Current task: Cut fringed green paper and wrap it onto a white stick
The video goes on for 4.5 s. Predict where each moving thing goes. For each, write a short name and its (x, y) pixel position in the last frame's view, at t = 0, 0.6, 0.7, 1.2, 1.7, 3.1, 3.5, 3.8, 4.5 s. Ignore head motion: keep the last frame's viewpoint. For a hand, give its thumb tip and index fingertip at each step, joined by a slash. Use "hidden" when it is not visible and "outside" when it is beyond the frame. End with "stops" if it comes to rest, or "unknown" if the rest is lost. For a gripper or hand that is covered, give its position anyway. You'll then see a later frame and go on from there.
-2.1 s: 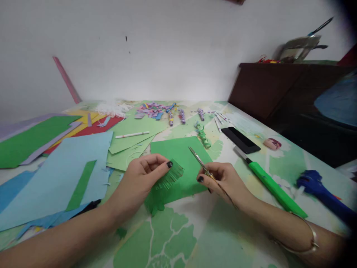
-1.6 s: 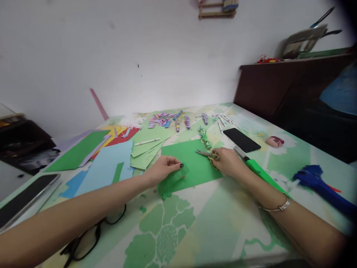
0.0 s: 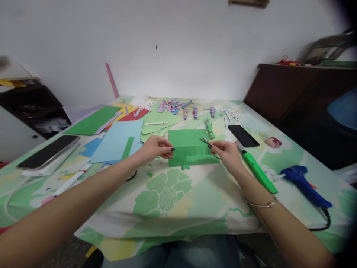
fringed green paper strip: (192, 153) (216, 139) (216, 140) (216, 141) (216, 140) (220, 147) (240, 125) (257, 126) (207, 170)
small curled green paper piece: hidden hidden hidden hidden hidden hidden (194, 176) (165, 156) (176, 138)
left hand: (176, 150)/(174, 150) (174, 149)/(174, 151) (189, 160)/(189, 158) (211, 161)/(210, 158) (204, 157)/(204, 159) (212, 163)/(214, 152) (194, 172)/(198, 172) (178, 152)/(177, 152) (180, 127)/(178, 128)
right hand: (209, 145)/(209, 147) (227, 138)/(227, 139) (227, 139)/(226, 139) (227, 140)/(227, 140) (228, 141)/(229, 138) (228, 143)/(226, 144) (258, 131)/(259, 131) (268, 127)/(268, 128) (212, 162)/(213, 166)

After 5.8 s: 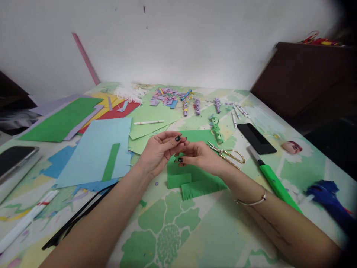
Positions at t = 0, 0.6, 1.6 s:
small curled green paper piece: (178, 159) (187, 148) (188, 145)
left hand: (181, 138)/(180, 136) (172, 134)/(169, 131) (192, 150)/(189, 146)
right hand: (180, 161)/(176, 157) (187, 152)/(185, 146) (188, 150)/(186, 136)

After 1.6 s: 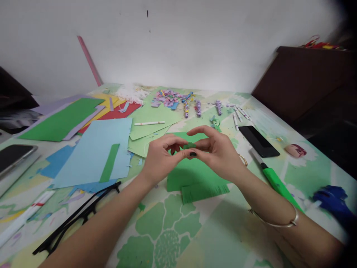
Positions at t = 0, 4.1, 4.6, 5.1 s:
small curled green paper piece: (190, 146) (202, 145) stops
left hand: (193, 151)/(190, 146) (157, 169)/(158, 169) (163, 162)/(162, 161) (179, 157)/(178, 154)

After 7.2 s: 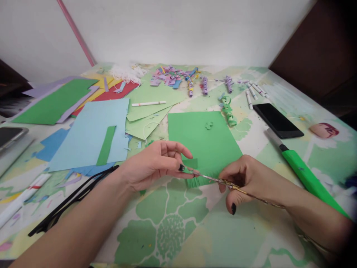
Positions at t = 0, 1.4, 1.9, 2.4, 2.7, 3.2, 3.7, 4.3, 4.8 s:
gold-handled scissors: (230, 185) (228, 185) (228, 185) (229, 184) (231, 183) (231, 184) (234, 185) (234, 182) (237, 181)
right hand: (223, 209)/(229, 201) (221, 209)/(226, 202) (221, 208)/(229, 201) (223, 210)/(231, 199) (222, 205)/(229, 198) (224, 207)/(227, 200) (224, 207)/(226, 195) (226, 204)/(233, 200) (231, 202)/(234, 198)

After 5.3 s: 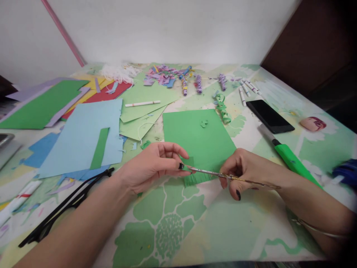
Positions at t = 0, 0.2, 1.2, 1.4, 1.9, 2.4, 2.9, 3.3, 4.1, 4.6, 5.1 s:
gold-handled scissors: (230, 177) (229, 178) (227, 178) (227, 178) (222, 170) (214, 172) (213, 171) (213, 172) (250, 140) (260, 148) (273, 158)
tiny green paper scrap: (186, 167) (186, 168) (188, 169) (188, 169) (179, 142) (183, 142) (183, 143) (184, 143) (184, 147) (193, 157) (197, 162)
left hand: (186, 167)/(188, 159) (187, 167)/(189, 161) (186, 168)/(189, 161) (186, 168)/(189, 161) (177, 142)/(171, 139) (178, 143)/(173, 141) (179, 144)/(173, 141) (178, 145)/(173, 142) (181, 145)/(175, 143) (192, 156)/(183, 151) (200, 163)/(190, 157)
right hand: (224, 197)/(229, 194) (224, 200)/(230, 194) (221, 201)/(231, 194) (222, 202)/(230, 194) (215, 188)/(226, 185) (198, 183)/(218, 184) (195, 180)/(214, 181) (195, 180)/(212, 181) (237, 143)/(244, 147) (229, 148)/(222, 146) (203, 159)/(200, 162)

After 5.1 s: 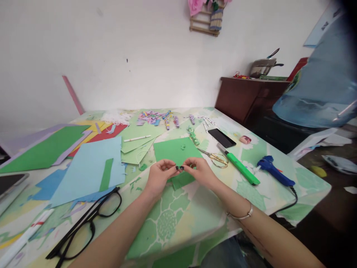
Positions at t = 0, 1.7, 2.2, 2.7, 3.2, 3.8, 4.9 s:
gold-handled scissors: (213, 157) (213, 157) (213, 157) (213, 157) (213, 157) hidden (206, 154)

